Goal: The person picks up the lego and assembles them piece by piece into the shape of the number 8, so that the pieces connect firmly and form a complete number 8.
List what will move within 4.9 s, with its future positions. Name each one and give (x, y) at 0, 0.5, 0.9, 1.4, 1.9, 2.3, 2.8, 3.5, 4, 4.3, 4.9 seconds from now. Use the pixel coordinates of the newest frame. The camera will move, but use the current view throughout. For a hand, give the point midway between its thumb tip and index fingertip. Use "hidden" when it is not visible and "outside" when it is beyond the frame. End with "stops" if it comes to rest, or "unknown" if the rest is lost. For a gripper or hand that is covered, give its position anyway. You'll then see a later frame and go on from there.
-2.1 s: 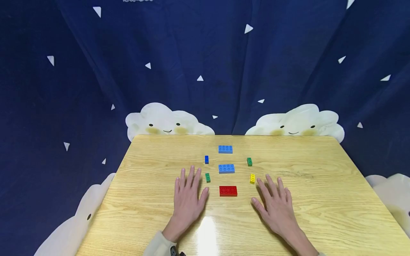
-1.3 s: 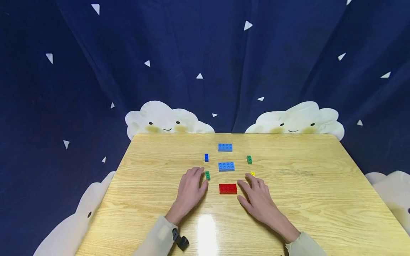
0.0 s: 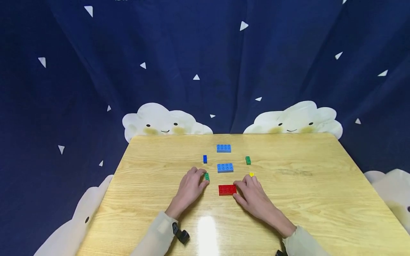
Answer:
small green lego brick: (207, 177) (210, 179) (213, 181) (218, 184) stops
left hand: (210, 176) (212, 179) (216, 181) (220, 185) (222, 186) stops

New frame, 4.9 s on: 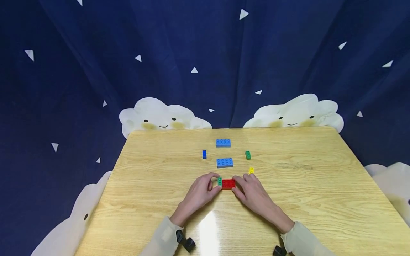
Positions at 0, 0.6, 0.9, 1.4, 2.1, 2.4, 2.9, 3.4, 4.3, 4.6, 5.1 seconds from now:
small yellow lego brick: (252, 171) (252, 171) (252, 171) (252, 171) (252, 171) (252, 171) (252, 171) (250, 171) (247, 172) (244, 174) (236, 181)
right hand: (234, 183) (235, 184) (235, 184) (237, 181) (244, 175) (247, 173) (251, 171) (252, 172) (249, 173) (246, 175) (238, 181)

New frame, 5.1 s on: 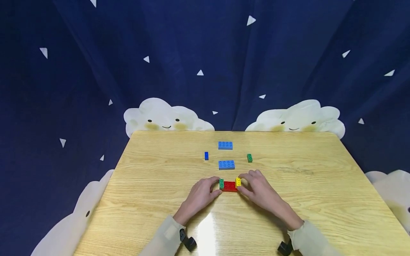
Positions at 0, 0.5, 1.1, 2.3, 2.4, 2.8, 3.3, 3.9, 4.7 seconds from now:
left hand: (224, 186) (224, 185) (224, 188) (220, 181) (219, 179) (219, 167) (222, 164) (222, 164) (221, 167)

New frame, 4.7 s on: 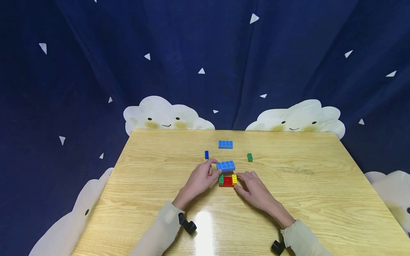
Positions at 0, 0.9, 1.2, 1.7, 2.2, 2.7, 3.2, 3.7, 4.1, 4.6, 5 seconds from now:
light blue lego brick: (226, 166) (227, 175) (227, 176) (228, 176) stops
left hand: (222, 167) (223, 175) (223, 177) stops

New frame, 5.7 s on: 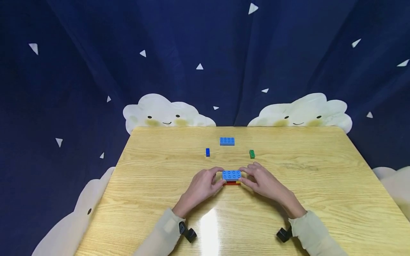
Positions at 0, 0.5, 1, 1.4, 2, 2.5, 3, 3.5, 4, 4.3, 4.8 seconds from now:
small dark blue lego brick: (208, 152) (208, 152) (208, 152) (208, 152) (208, 153) (209, 153) (209, 152) (209, 154) (213, 155) (218, 158) (222, 163)
left hand: (226, 176) (225, 171) (216, 160) (209, 151) (209, 152) (211, 151) (213, 152) (212, 155) (217, 156) (221, 158) (226, 164)

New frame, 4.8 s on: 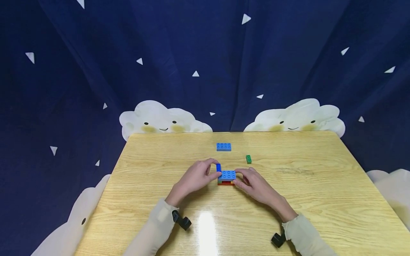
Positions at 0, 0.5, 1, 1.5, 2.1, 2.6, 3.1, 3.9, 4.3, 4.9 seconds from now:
right hand: (235, 176) (235, 176) (235, 176) (235, 176) (235, 176) (234, 176) (234, 176) (234, 177) (239, 173) (244, 163)

